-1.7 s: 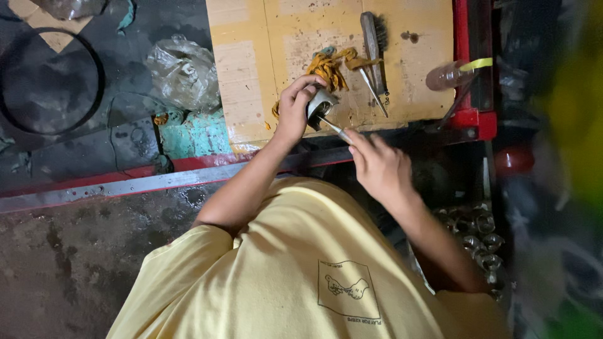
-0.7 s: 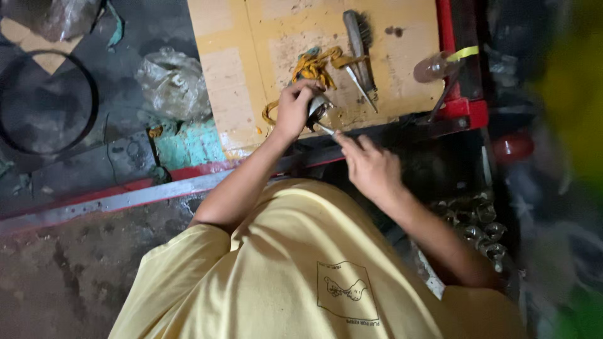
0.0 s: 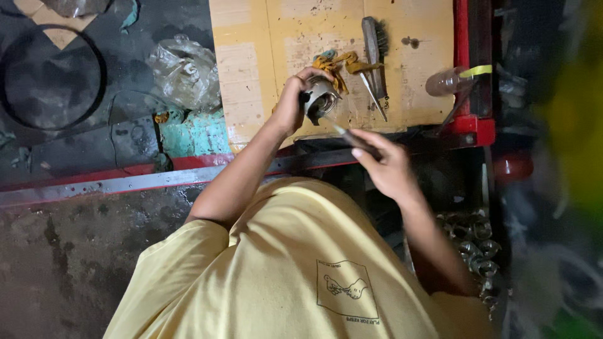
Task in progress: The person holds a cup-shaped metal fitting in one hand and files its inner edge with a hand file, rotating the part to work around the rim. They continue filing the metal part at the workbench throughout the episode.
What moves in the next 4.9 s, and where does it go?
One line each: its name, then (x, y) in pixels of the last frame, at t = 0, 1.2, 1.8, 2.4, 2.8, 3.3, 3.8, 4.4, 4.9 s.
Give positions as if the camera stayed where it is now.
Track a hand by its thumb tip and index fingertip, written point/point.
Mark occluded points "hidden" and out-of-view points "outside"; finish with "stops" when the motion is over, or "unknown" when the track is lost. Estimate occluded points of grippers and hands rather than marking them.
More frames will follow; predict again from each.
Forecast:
cup-shaped metal fitting: (319, 100) (332, 107) (326, 103) (325, 93) (322, 98) (326, 114) (327, 119) (332, 127) (325, 115)
hand file with dark handle: (352, 139) (344, 144) (339, 141) (347, 142) (368, 146) (363, 145) (359, 148) (361, 144) (360, 142)
left hand: (308, 85)/(329, 79) (328, 89)/(344, 93) (316, 82)/(331, 86) (312, 69)/(333, 72) (306, 78)/(329, 74) (312, 88)/(324, 87) (318, 95)/(327, 94) (327, 99)/(337, 99) (318, 90)/(330, 88)
right hand: (355, 155)/(354, 133) (350, 158)/(347, 136) (345, 154)/(345, 134) (354, 155)/(353, 133) (369, 162)/(378, 134) (364, 159)/(367, 136) (361, 166)/(360, 145) (362, 162)/(363, 138) (361, 160)/(363, 137)

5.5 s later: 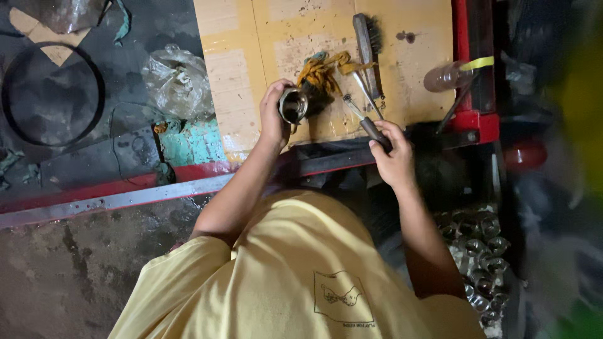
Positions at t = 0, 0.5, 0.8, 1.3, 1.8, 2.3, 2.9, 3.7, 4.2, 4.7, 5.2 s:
cup-shaped metal fitting: (293, 105) (290, 106) (289, 111) (288, 111) (294, 111) (319, 118) (326, 125) (326, 129) (322, 127) stops
hand file with dark handle: (368, 125) (349, 95) (354, 100) stops
long thin silver file: (367, 95) (367, 95) (364, 93) (404, 101) (389, 108) (399, 139) (387, 159) (377, 169) (388, 154) (390, 148) (383, 156)
left hand: (279, 81)/(291, 80) (278, 82)/(288, 78) (276, 87)/(286, 85) (273, 86)/(284, 84) (280, 84)/(291, 82) (310, 92)/(321, 91) (319, 99)/(329, 98) (320, 106)/(330, 105) (315, 103)/(325, 104) (314, 106)/(324, 104) (307, 102)/(322, 102)
right hand: (371, 142)/(376, 121) (352, 112)/(356, 95) (365, 108)/(377, 96) (394, 92)/(400, 91) (370, 103)/(375, 98) (365, 132)/(373, 124) (357, 138)/(362, 139) (351, 146)/(357, 148) (361, 139)/(366, 140) (360, 137)/(370, 135) (376, 149)/(361, 143)

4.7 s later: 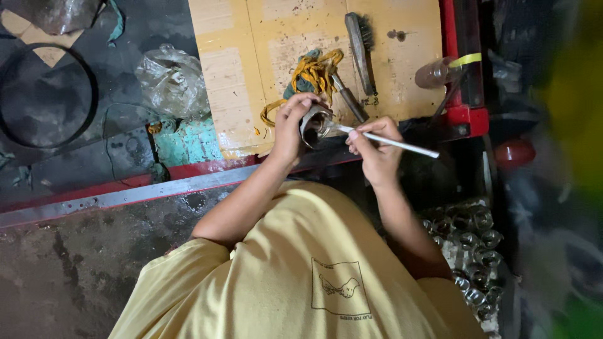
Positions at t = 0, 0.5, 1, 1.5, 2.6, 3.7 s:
long thin silver file: (384, 140) (377, 147) (376, 145) (376, 140) (382, 157) (356, 154)
left hand: (309, 103)/(319, 101) (302, 99)/(317, 99) (307, 104)/(320, 102) (309, 110)/(320, 108) (313, 107)/(327, 101) (294, 98)/(311, 93)
right hand: (354, 133)/(365, 131) (370, 143)/(356, 138) (398, 149)/(381, 144) (425, 127)/(400, 146) (424, 157)/(399, 171) (375, 161)/(377, 152)

